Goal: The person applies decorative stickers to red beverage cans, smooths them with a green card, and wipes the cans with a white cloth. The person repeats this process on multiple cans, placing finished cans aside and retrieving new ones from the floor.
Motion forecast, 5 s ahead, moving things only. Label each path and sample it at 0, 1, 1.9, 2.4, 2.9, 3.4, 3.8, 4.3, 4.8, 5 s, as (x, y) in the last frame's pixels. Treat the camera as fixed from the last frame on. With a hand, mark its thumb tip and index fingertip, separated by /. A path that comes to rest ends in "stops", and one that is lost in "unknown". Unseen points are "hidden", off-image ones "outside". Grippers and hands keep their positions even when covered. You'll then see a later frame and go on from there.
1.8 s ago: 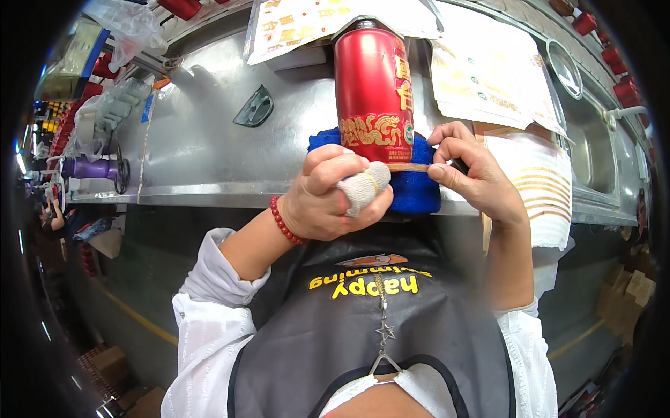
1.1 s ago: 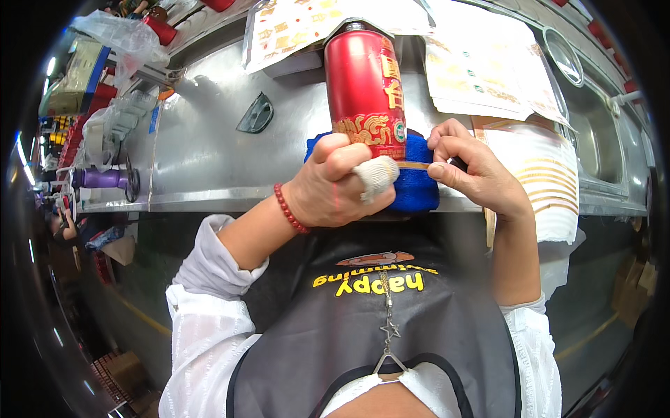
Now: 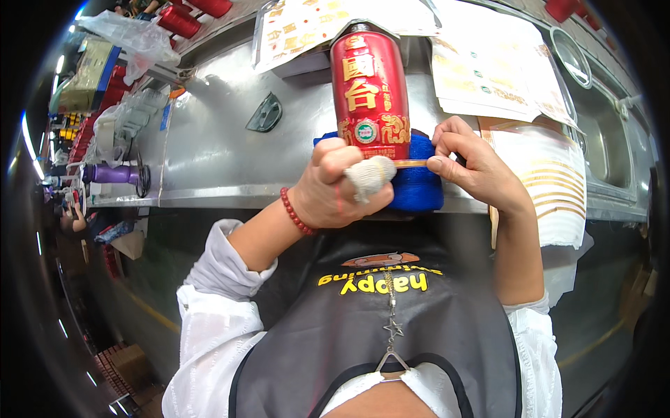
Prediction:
thin gold strip sticker: (409, 163) (398, 164) (390, 162) (392, 163) (393, 163) (383, 164) (386, 166) (371, 164) (375, 165) (379, 163)
green scraper card: (457, 159) (450, 161) (440, 159) (442, 159) hidden hidden hidden (407, 169) (414, 174) (416, 176)
left hand: (373, 184)/(384, 187) (362, 188)/(374, 190) (358, 182)/(372, 187) (357, 187)/(365, 188) (365, 173)/(387, 165) (374, 155)/(344, 99) (359, 189)/(383, 179) (368, 167)/(364, 114) (375, 170)/(360, 108) (371, 163)/(372, 104)
right hand: (426, 166)/(448, 167) (417, 167)/(440, 167) (409, 164)/(427, 164) (413, 165)/(427, 164) (428, 173)/(427, 153) (420, 196)/(398, 162) (418, 197)/(397, 163) (403, 153)/(407, 131) (408, 159)/(413, 146) (410, 161)/(414, 146)

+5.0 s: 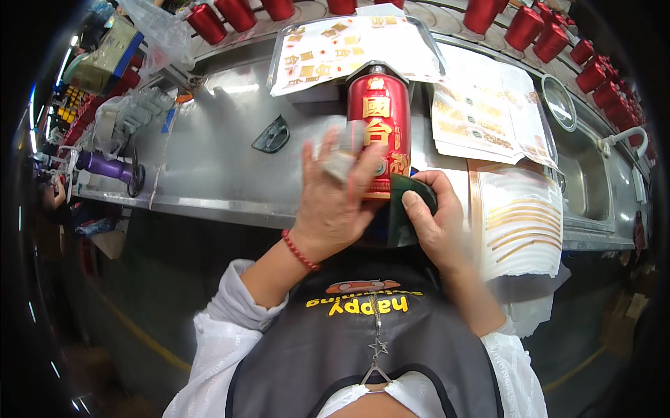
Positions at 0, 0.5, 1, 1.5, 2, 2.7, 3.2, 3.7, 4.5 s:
red bottle: (379, 132) (377, 132) (374, 136) (366, 142) (368, 143) (378, 137) stops
thin gold strip sticker: (378, 195) (378, 197) (372, 200) (369, 212) (370, 212) (379, 203) (383, 199) (379, 205) (376, 204)
square gold text decal: hidden hidden hidden hidden (545, 150) (418, 127) (386, 131) stops
left hand: (369, 194)/(380, 142) (376, 197)/(382, 144) (375, 202)/(349, 141) (373, 212)/(337, 150) (373, 212)/(341, 150) (389, 206)/(345, 137) (366, 195)/(339, 127) (373, 123)/(351, 93) (375, 120)/(354, 96)
right hand: (406, 195)/(410, 182) (403, 198)/(408, 187) (536, 137)/(520, 116) (532, 127)/(523, 121) (548, 125)/(554, 125) (423, 115)/(436, 118) (380, 113)/(395, 109) (417, 110)/(401, 91) (396, 148)/(391, 110)

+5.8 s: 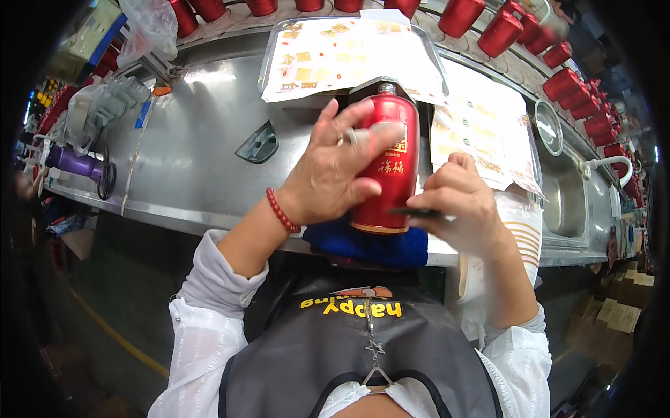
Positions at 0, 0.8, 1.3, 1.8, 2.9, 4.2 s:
red bottle: (385, 160) (383, 160) (379, 167) (230, 279) (262, 376) hidden
red bottle: hidden hidden outside hidden outside (389, 164)
thin gold strip sticker: (378, 229) (370, 230) (375, 236) (305, 295) hidden hidden
green scraper card: (417, 212) (408, 223) hidden hidden hidden hidden
square gold text decal: (393, 153) (395, 149) (385, 160) (236, 285) hidden hidden
left hand: (385, 196)/(394, 133) (376, 230)/(350, 159) (388, 91)/(394, 111) (151, 272)/(164, 257) (258, 379)/(262, 387) (389, 235)/(385, 150)
right hand: (415, 219)/(416, 206) (401, 205)/(399, 191) (419, 1)/outside unknown

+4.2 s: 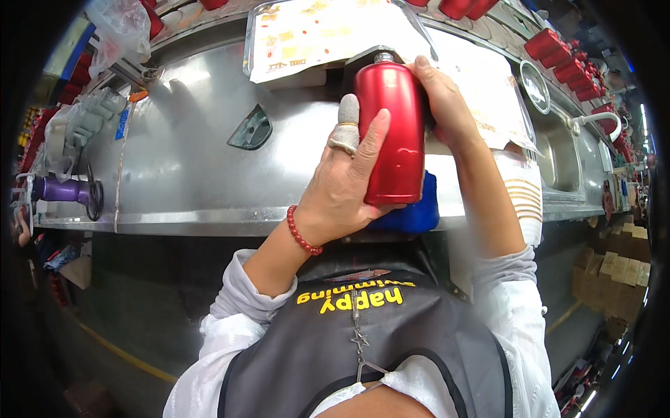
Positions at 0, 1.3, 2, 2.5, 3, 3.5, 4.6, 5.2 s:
red bottle: (392, 131) (389, 133) (384, 131) (381, 139) (388, 130) stops
large gold character decal: hidden outside (470, 57) (469, 72) (483, 72) (395, 114) (393, 120) (392, 120)
left hand: (400, 202)/(391, 114) (386, 208)/(348, 125) (387, 204)/(346, 120) (384, 208)/(344, 126) (386, 199)/(349, 119) (386, 156)/(342, 99) (386, 121)/(350, 86) (384, 119)/(350, 86)
right hand: (418, 57)/(392, 78) outside (485, 33)/(488, 35) (473, 57)/(477, 56) (505, 57)/(515, 60) (398, 77)/(413, 73) (387, 77)/(403, 72) (385, 77)/(402, 73)

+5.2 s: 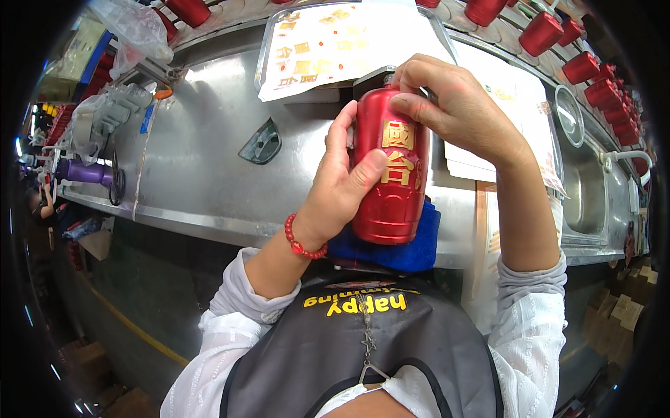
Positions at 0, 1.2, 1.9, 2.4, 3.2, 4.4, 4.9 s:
green scraper card: hidden hidden (444, 155) (438, 170) (438, 171) (451, 97) (412, 204)
left hand: (383, 152)/(359, 107) (383, 152)/(358, 107) (376, 132)/(356, 97) (390, 183)/(365, 106) (387, 101)/(385, 93) (394, 128)/(416, 117) (358, 221)/(368, 183)
right hand: (394, 101)/(414, 97) (430, 93)/(430, 71) (416, 155)/(427, 112) (405, 178)/(430, 117) (406, 180)/(430, 119) (443, 82)/(446, 75) (412, 194)/(411, 184)

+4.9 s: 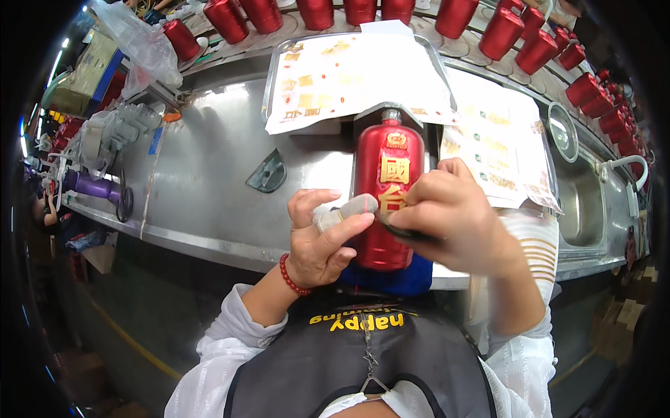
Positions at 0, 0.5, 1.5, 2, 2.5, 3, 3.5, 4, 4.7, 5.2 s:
red bottle: (388, 192) (389, 193) (389, 188) (385, 191) (394, 193) (385, 189) (396, 183) (389, 195) (387, 198) (384, 219)
green scraper card: (408, 232) (442, 142) (422, 167) (423, 227) hidden hidden hidden hidden hidden hidden
large gold character decal: (394, 180) (397, 183) (395, 175) (387, 176) (391, 174) (381, 186) (396, 183) (392, 178) (392, 190) (389, 196)
gold dragon decal with green emblem: hidden hidden hidden hidden (479, 118) (479, 104) (495, 94) (496, 114) (500, 183) (451, 223)
left hand: (359, 248)/(368, 212) (387, 208)/(403, 155) (383, 259)/(347, 191) (382, 262)/(345, 192) (397, 277)/(416, 228) (379, 285)/(405, 252) (396, 203)/(416, 172) (378, 262)/(403, 221) (377, 206)/(404, 164) (402, 236)/(426, 177)
right hand: (408, 223)/(406, 214) (436, 123)/(437, 120) (422, 181)/(424, 166) (416, 226)/(421, 211) (518, 170)/(510, 155) (498, 98)/(506, 88) (516, 83)/(519, 79) (529, 97)/(539, 94) (550, 165)/(565, 171) (522, 242)/(539, 228)

